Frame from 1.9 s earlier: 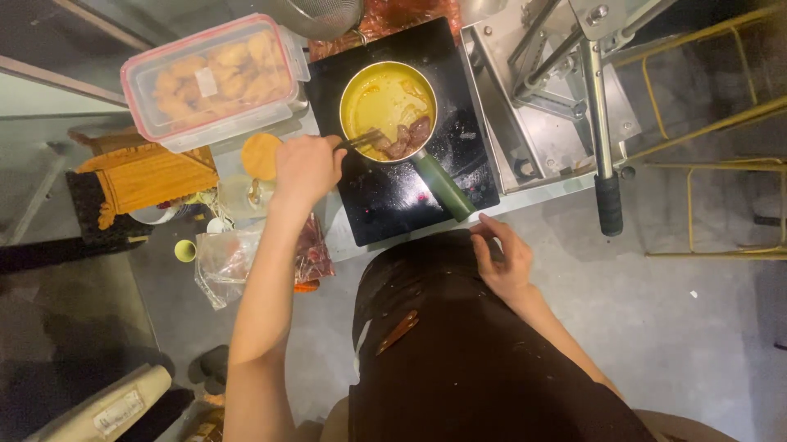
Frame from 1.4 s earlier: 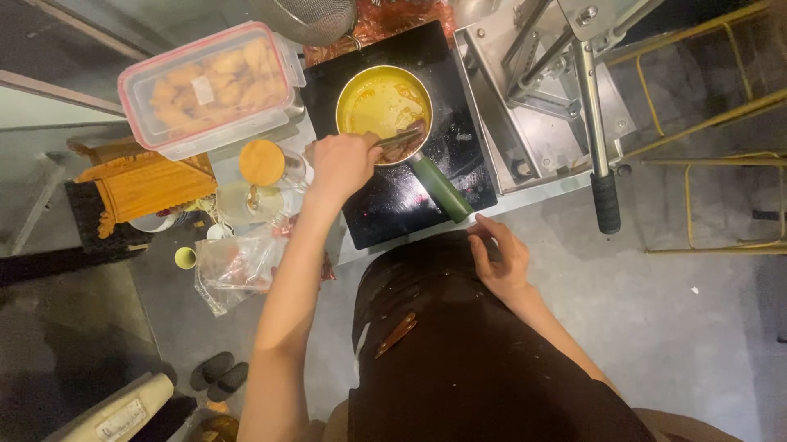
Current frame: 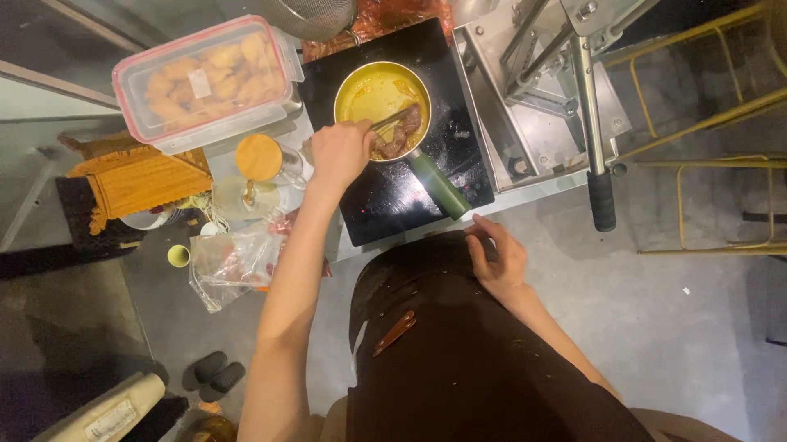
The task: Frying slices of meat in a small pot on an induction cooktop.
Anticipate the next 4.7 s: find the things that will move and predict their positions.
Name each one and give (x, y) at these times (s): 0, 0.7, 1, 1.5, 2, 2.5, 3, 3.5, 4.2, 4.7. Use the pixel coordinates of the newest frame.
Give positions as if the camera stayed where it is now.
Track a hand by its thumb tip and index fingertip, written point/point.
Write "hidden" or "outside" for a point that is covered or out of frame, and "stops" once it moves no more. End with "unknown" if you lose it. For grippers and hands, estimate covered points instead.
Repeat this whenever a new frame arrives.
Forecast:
metal tongs: (385, 124) (351, 139) (367, 147) (381, 127) (387, 115) (391, 137) (391, 139) (392, 133) (394, 131) (392, 127)
left hand: (372, 133)/(368, 128) (336, 146)/(330, 144) (350, 154)/(337, 153) (368, 138)/(362, 134) (377, 125)/(370, 122) (385, 148)/(375, 144) (384, 148)/(375, 145) (379, 144)/(373, 139) (387, 142)/(378, 133) (380, 144)/(373, 132)

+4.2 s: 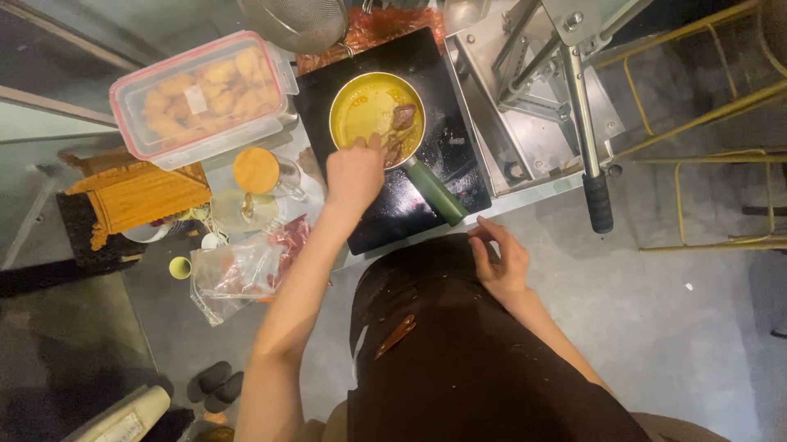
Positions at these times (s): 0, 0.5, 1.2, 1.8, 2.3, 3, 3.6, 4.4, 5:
metal tongs: (389, 140) (386, 136) (379, 148) (375, 140) (317, 184) (343, 160) (344, 175) (371, 149) (357, 138)
small yellow pot with green handle: (378, 120) (378, 120) (378, 120) (375, 124) (385, 102) (383, 109) stops
broad slice of meat: (403, 117) (404, 112) (403, 122) (404, 128) (414, 106) (391, 88) stops
long slice of meat: (393, 151) (393, 151) (393, 151) (393, 151) (398, 134) (390, 125) stops
small slice of meat: hidden hidden hidden hidden (372, 137) (360, 125) (366, 124) (366, 124) (373, 126)
left hand: (382, 151)/(373, 143) (376, 153)/(368, 141) (371, 159)/(362, 156) (368, 157)/(359, 154) (308, 213)/(302, 199) (337, 188)/(330, 175) (337, 203)/(331, 191) (361, 164)/(352, 158) (352, 155)/(342, 155)
right hand: (474, 235)/(481, 218) (472, 234)/(479, 216) (468, 235)/(473, 216) (449, 225)/(453, 204) (437, 193)/(447, 160) (442, 193)/(453, 155) (433, 245)/(440, 207) (447, 196)/(455, 178) (439, 185)/(458, 154)

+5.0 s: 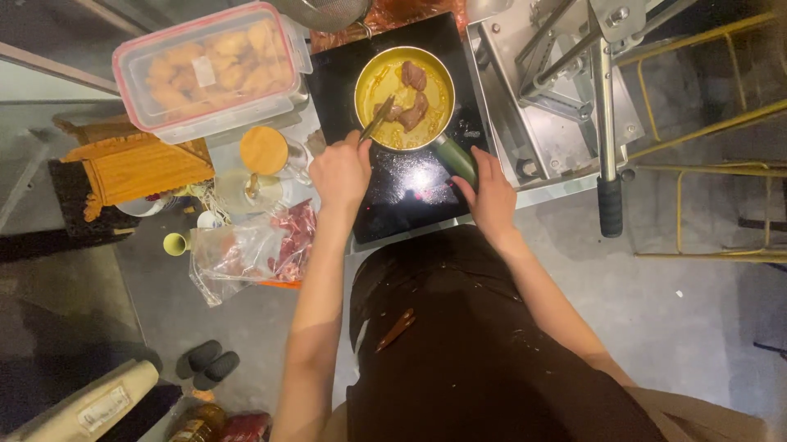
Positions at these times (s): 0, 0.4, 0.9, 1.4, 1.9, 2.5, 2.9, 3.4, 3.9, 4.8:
metal tongs: (374, 124) (375, 128) (395, 137) (398, 133) (403, 124) (378, 128) (371, 124) (379, 127) (400, 91) (411, 103)
left hand: (368, 141)/(357, 141) (369, 145)/(358, 148) (385, 153)/(377, 152) (391, 145)/(383, 140) (400, 133)/(391, 132) (369, 145)/(360, 151) (364, 140)/(355, 143) (371, 142)/(361, 146) (395, 106)/(383, 110) (400, 117)/(395, 114)

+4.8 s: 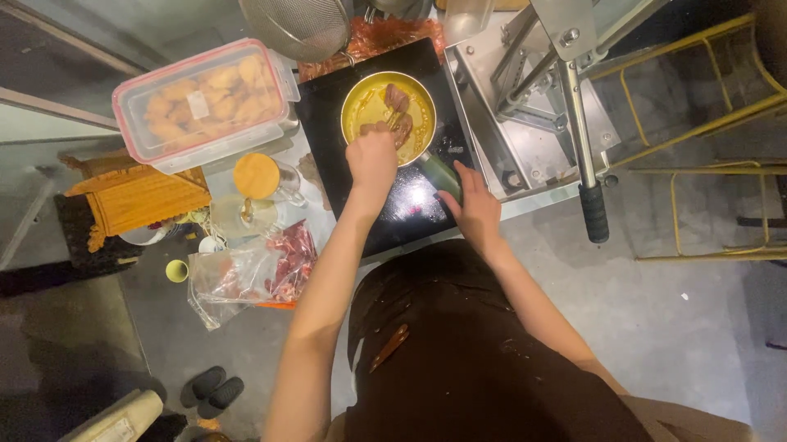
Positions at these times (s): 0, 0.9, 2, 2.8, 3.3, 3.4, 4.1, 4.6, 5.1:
metal tongs: (395, 123) (368, 114) (370, 113) (375, 137) (374, 141) (370, 138) (376, 147) (362, 144) (369, 146)
broad slice of meat: (396, 98) (380, 94) stops
left hand: (385, 137)/(380, 134) (367, 131)/(355, 135) (364, 128)/(350, 130) (371, 150)/(361, 146) (362, 154)/(356, 145) (361, 153)/(356, 145) (371, 164)/(359, 159) (351, 163)/(340, 154) (357, 155)/(353, 168)

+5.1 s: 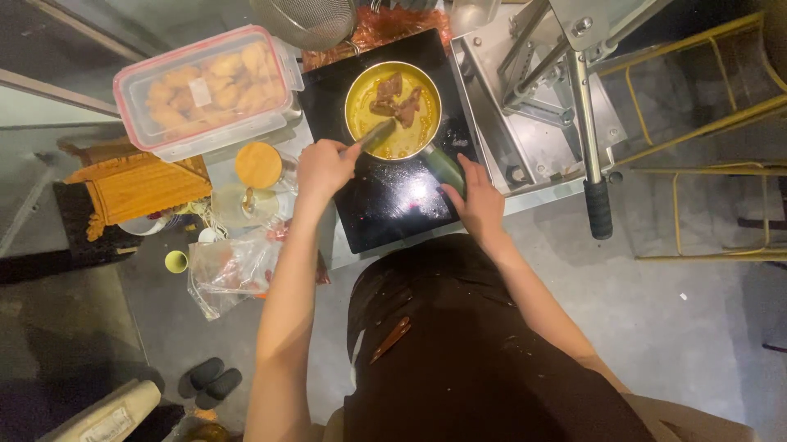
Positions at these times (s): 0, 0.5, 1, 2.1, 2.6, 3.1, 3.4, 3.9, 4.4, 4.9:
metal tongs: (373, 138) (373, 123) (360, 119) (362, 107) (362, 126) (363, 122) (358, 122) (360, 98) (364, 117) (361, 115)
small slice of meat: (382, 107) (370, 104) (385, 112) (391, 112) (389, 109) (389, 109) (389, 109) (391, 110) (396, 116) (391, 108)
left hand: (360, 146)/(356, 159) (370, 139)/(357, 140) (355, 136)/(343, 140) (340, 103)/(332, 92) (345, 140)/(333, 129) (352, 131)/(338, 127) (343, 137)/(330, 129) (346, 104)/(337, 87) (348, 136)/(342, 124) (344, 139)/(339, 118)

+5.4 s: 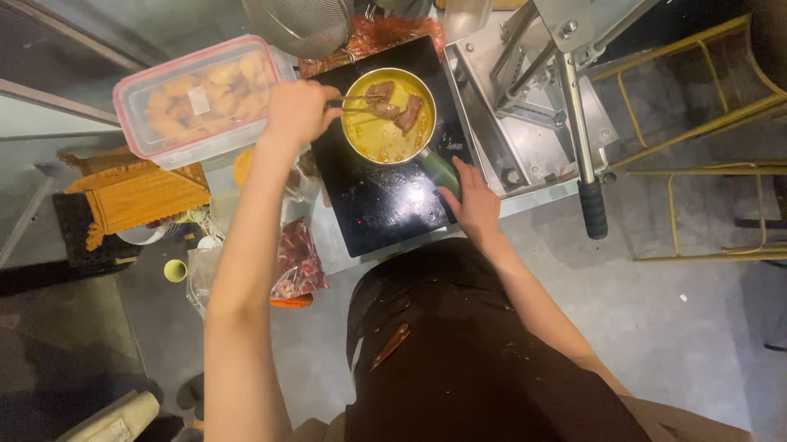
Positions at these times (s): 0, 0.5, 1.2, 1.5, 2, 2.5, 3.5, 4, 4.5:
metal tongs: (357, 104) (367, 102) (360, 111) (363, 107) (357, 115) (374, 121) (381, 134) (369, 125) (375, 124)
long slice of meat: (408, 114) (408, 114) (408, 114) (408, 114) (408, 114) (408, 114) (414, 121) (396, 106) (388, 103)
small slice of meat: (385, 109) (397, 94) (388, 99) (388, 97) (385, 101) stops
left hand: (340, 112)/(333, 96) (342, 122)/(346, 107) (346, 129)/(342, 106) (347, 126)/(344, 105) (349, 131)/(338, 121) (365, 136)/(358, 121) (361, 152)/(364, 131) (350, 129)/(350, 145) (377, 133)/(359, 139)

